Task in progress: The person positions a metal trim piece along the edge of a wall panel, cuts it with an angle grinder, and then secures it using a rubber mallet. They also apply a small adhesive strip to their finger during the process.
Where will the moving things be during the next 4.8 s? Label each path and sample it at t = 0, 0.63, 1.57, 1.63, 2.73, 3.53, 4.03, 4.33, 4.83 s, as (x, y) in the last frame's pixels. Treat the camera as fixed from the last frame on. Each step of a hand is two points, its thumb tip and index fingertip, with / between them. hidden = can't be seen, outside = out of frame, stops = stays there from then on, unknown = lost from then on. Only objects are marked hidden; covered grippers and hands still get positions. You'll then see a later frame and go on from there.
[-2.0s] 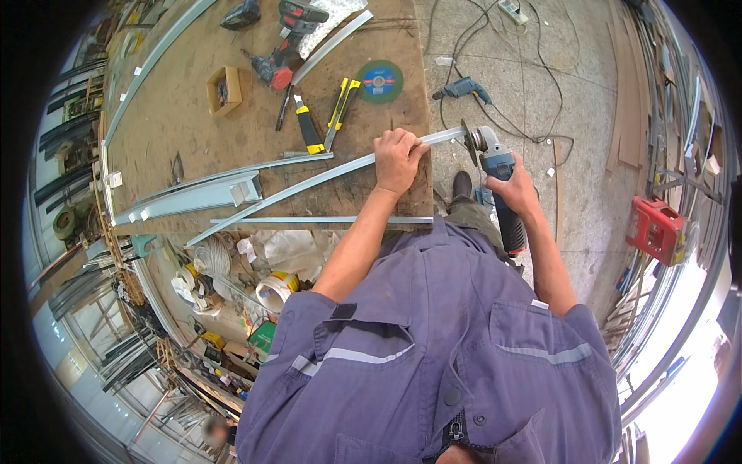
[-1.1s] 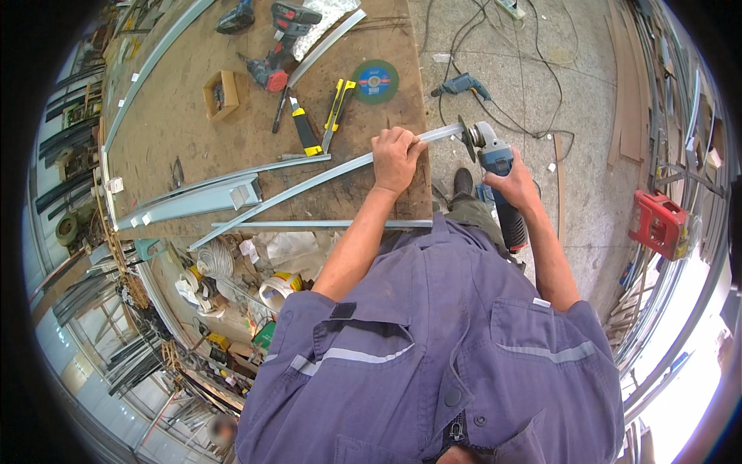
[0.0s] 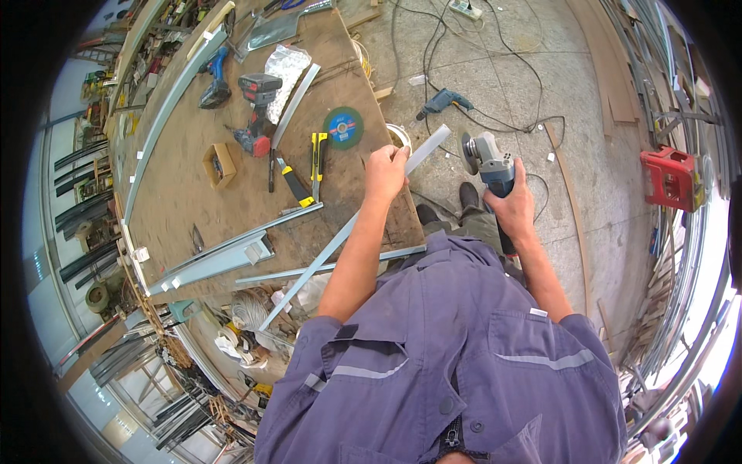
long metal trim strip: (341, 238) (342, 235) (323, 276) (323, 275) (344, 259) (311, 258) (322, 227) (319, 335) (341, 0)
blue angle grinder: (497, 180) (498, 184) (515, 200) (515, 199) (377, 143) (355, 144) (343, 147) stops
left hand: (408, 148)/(406, 161) (410, 151)/(406, 161) (412, 153)/(411, 168) (411, 152)/(412, 167) (338, 267)/(351, 276) (304, 270)/(319, 276) (313, 237)/(328, 249) (372, 206)/(371, 227) (559, 136)/(547, 126)
right hand: (486, 192)/(517, 158) (490, 197)/(517, 162) (504, 204)/(526, 172) (505, 202)/(525, 173) (360, 119)/(362, 134) (345, 167)/(376, 153) (371, 194)/(382, 172) (463, 160)/(461, 144) (575, 109)/(561, 93)

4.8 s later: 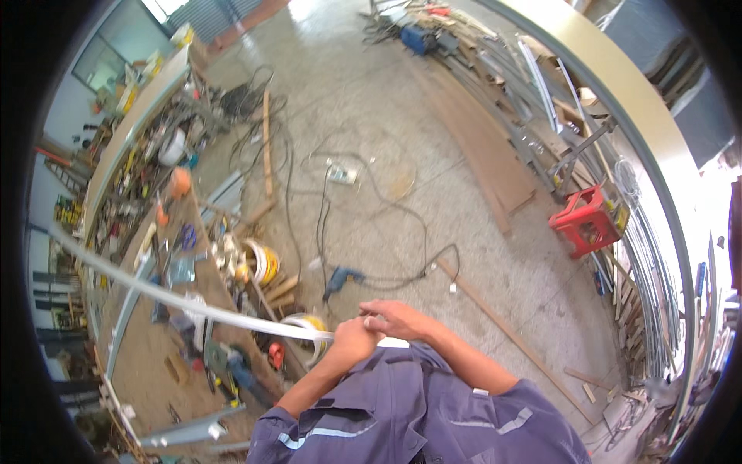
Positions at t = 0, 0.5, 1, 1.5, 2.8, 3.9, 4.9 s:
long metal trim strip: (191, 305) (312, 85) (379, 64) (367, 54) outside outside outside
left hand: (379, 334)/(372, 327) (439, 230)/(446, 223) (391, 93)/(391, 86) (305, 87)/(299, 76) outside outside outside
right hand: (366, 325)/(359, 308) (398, 179)/(397, 173) (418, 96)/(419, 94) (421, 54)/(419, 55) outside outside outside

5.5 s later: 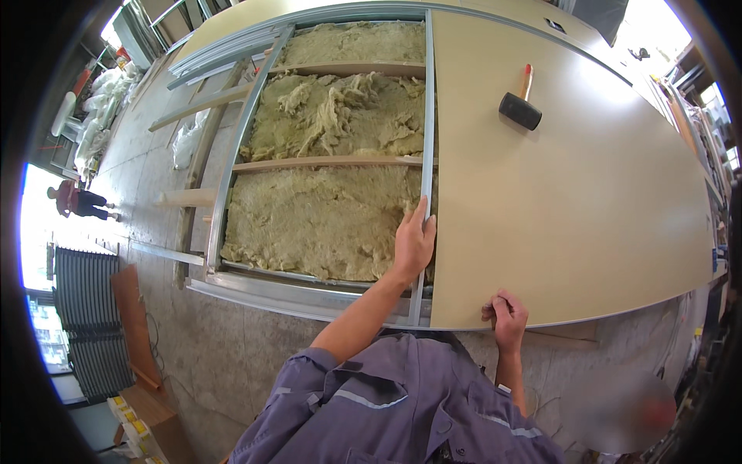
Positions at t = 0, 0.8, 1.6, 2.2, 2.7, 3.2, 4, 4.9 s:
long metal trim strip: (428, 168) (431, 186) (438, 194) (440, 181) (435, 165) (427, 205) stops
left hand: (433, 219)/(424, 201) (439, 213)/(428, 198) (439, 214)/(427, 206) (435, 215)/(428, 216) (442, 214)/(435, 210) (373, 318)/(370, 310) (336, 343)/(344, 338) (255, 311)/(250, 306)
right hand: (497, 298)/(493, 294) (500, 298)/(496, 290) (495, 301)/(491, 294) (490, 305)/(486, 303) (497, 299)/(492, 297) (520, 282)/(505, 274) (531, 343)/(506, 338) (461, 270)/(422, 273)

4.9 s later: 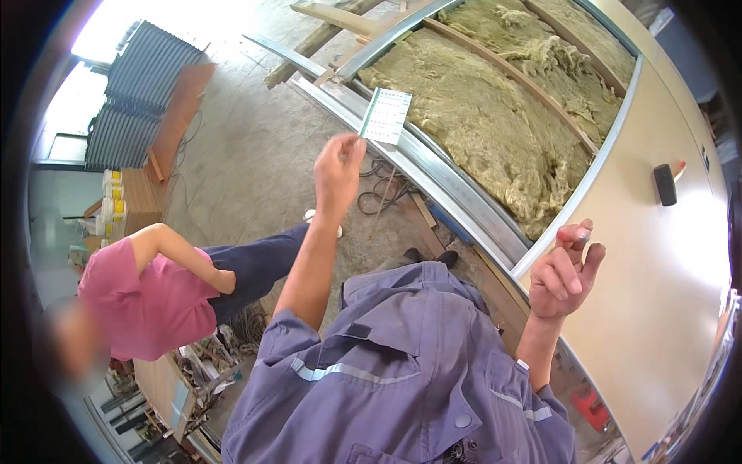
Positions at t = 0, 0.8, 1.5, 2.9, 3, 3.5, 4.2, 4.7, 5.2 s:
green and white sheet of adhesive bandages: (386, 116) (417, 124) (487, 228) (501, 239) (502, 241) (530, 252) (558, 280) (570, 281) (576, 279)
left hand: (364, 142)/(359, 135) (417, 120)/(413, 117) (494, 217)/(494, 217) (514, 227)/(513, 231) (515, 228)/(514, 231) (543, 240)/(543, 239) (568, 266)/(562, 263) (580, 265)/(577, 258) (613, 345)/(596, 348)
right hand: (603, 245)/(590, 219) (619, 289)/(623, 260) (593, 409)/(638, 373) (530, 368)/(544, 336) (530, 368)/(544, 337) (532, 366)/(539, 342) (575, 382)/(580, 353) (585, 388)/(599, 363) (599, 408)/(621, 389)

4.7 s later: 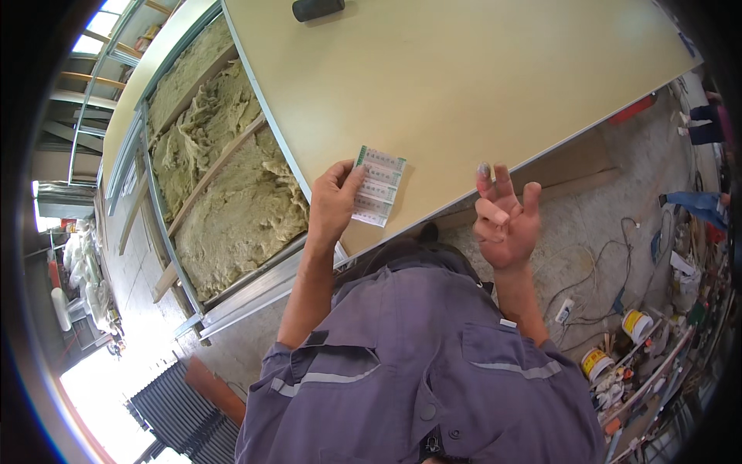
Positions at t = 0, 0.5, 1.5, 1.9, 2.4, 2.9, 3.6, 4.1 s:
left hand: (361, 169)/(362, 162) (424, 184)/(452, 183) (513, 263)/(519, 242) (524, 258)/(537, 245) (519, 262)/(546, 245) (532, 251)/(546, 244) (525, 265)/(538, 248) (514, 252)/(508, 219)
right hand: (540, 182)/(502, 161) (569, 184)/(541, 150) (598, 241)/(549, 176) (589, 241)/(535, 193) (598, 241)/(545, 194) (597, 234)/(542, 185) (596, 241)/(536, 196) (578, 230)/(521, 198)

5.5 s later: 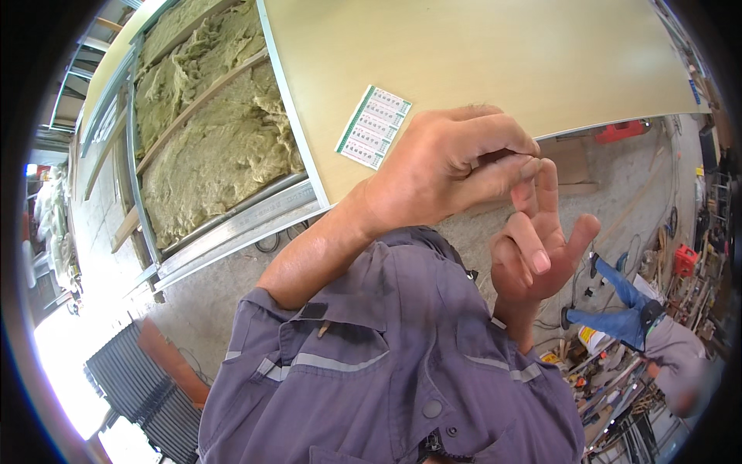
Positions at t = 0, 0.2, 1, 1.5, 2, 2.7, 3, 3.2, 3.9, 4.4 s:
left hand: (521, 167)/(526, 152) (510, 155)/(513, 146) (504, 158)/(498, 155) (489, 180)/(480, 179) (472, 216)/(463, 208) (475, 200)/(463, 203) (522, 189)/(504, 153) (519, 191)/(511, 159) (511, 173)/(519, 156) (392, 132)/(360, 98)
right hand: (599, 216)/(546, 152) (605, 230)/(551, 156) (603, 249)/(554, 159) (592, 227)/(549, 143) (597, 178)/(559, 128) (603, 184)/(563, 123) (580, 181)/(524, 131) (578, 189)/(523, 140) (587, 193)/(533, 140) (562, 188)/(527, 156)

